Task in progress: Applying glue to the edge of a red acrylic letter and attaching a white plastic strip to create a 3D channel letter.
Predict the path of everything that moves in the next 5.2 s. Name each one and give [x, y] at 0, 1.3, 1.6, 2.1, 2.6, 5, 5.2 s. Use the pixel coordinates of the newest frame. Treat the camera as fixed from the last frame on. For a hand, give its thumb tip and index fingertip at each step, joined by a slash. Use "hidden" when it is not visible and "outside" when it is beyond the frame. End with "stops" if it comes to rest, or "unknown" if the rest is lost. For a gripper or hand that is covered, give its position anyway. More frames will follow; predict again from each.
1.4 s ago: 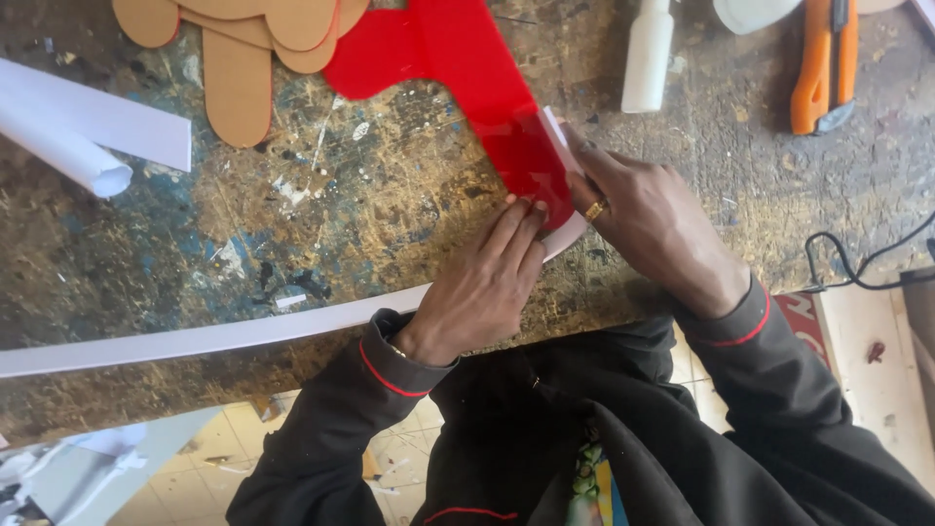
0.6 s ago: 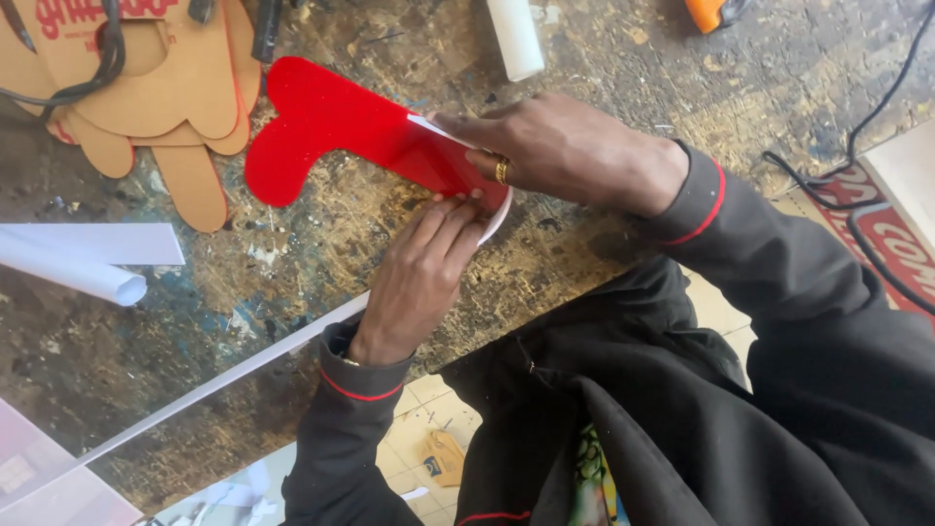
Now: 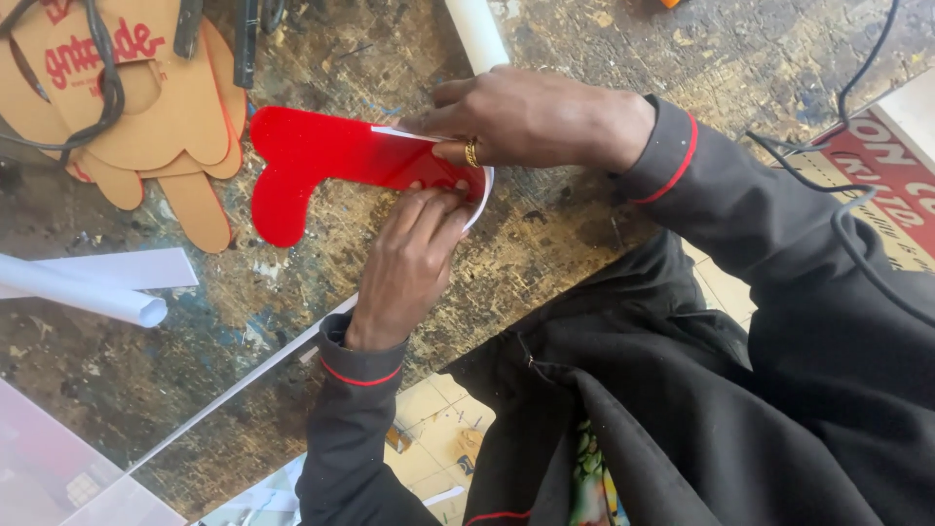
long white plastic strip: [292, 345] [290, 330] [286, 331] [291, 334] [287, 333] [285, 306] [281, 303]
left hand: [447, 232]/[471, 213] [431, 225]/[466, 199] [436, 219]/[467, 198] [439, 214]/[465, 194] [435, 212]/[465, 190] stops
right hand: [448, 154]/[393, 130] [446, 171]/[410, 128] [468, 162]/[427, 138] [458, 154]/[420, 134] [509, 159]/[481, 157] unknown

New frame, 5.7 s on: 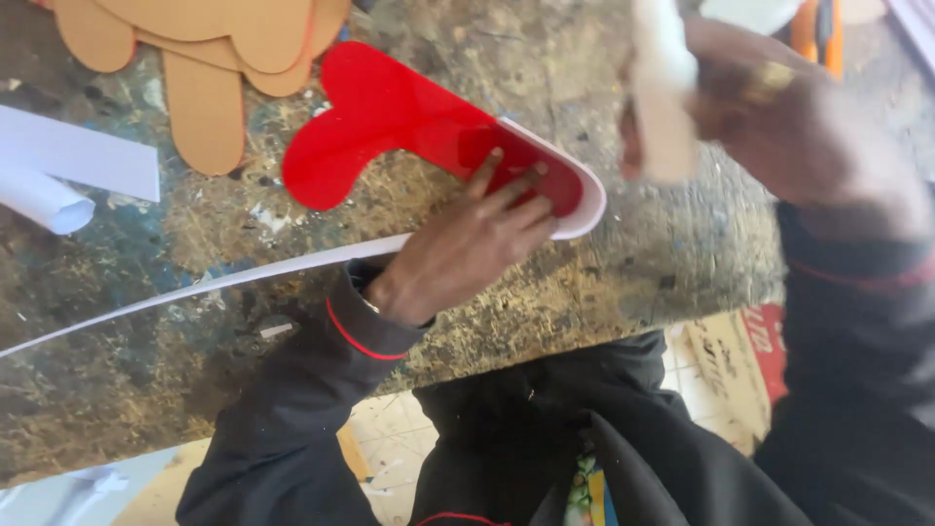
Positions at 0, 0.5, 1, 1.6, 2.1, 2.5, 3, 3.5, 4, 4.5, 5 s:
red acrylic letter: [424, 124] [417, 120] [420, 121] [441, 128] [452, 132] [448, 134] [452, 136] [443, 138] [436, 146] [441, 148] [444, 151]
long white plastic strip: [314, 260] [322, 255] [323, 254] [341, 266] [346, 280] [340, 284] [344, 280] [343, 273] [340, 269] [340, 265] [347, 263]
white spray bottle: [662, 91] [627, 170] [712, 87] [631, 79] stops
right hand: [774, 32]/[632, 91] [557, 200]/[690, 185] [684, 71]/[710, 106] [610, 194]/[610, 178] [597, 200]/[600, 186] [593, 200]/[599, 182] [607, 213]/[601, 201] [597, 207]/[583, 198] [598, 195]/[591, 198] [595, 208]/[593, 200] [608, 210]/[593, 200]

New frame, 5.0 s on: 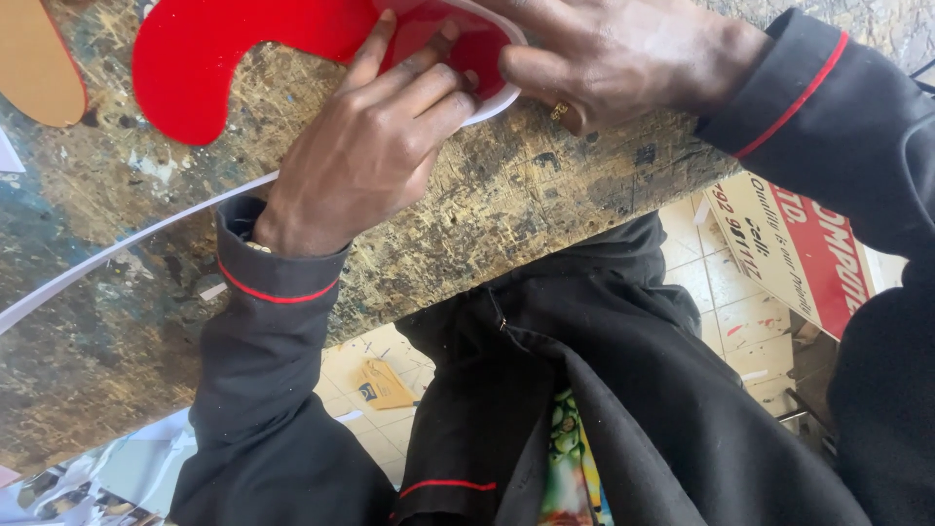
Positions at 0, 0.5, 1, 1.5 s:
red acrylic letter: [295, 20] [296, 17] outside outside
long white plastic strip: [216, 200] [217, 197] [219, 188] [207, 181]
left hand: [428, 115]/[469, 106] [416, 121]/[452, 105] [424, 117]/[445, 103] [442, 122]/[445, 92]
right hand: [554, 69]/[525, 56] [555, 72]/[529, 59] [574, 86]/[526, 60] [530, 77]/[529, 66]

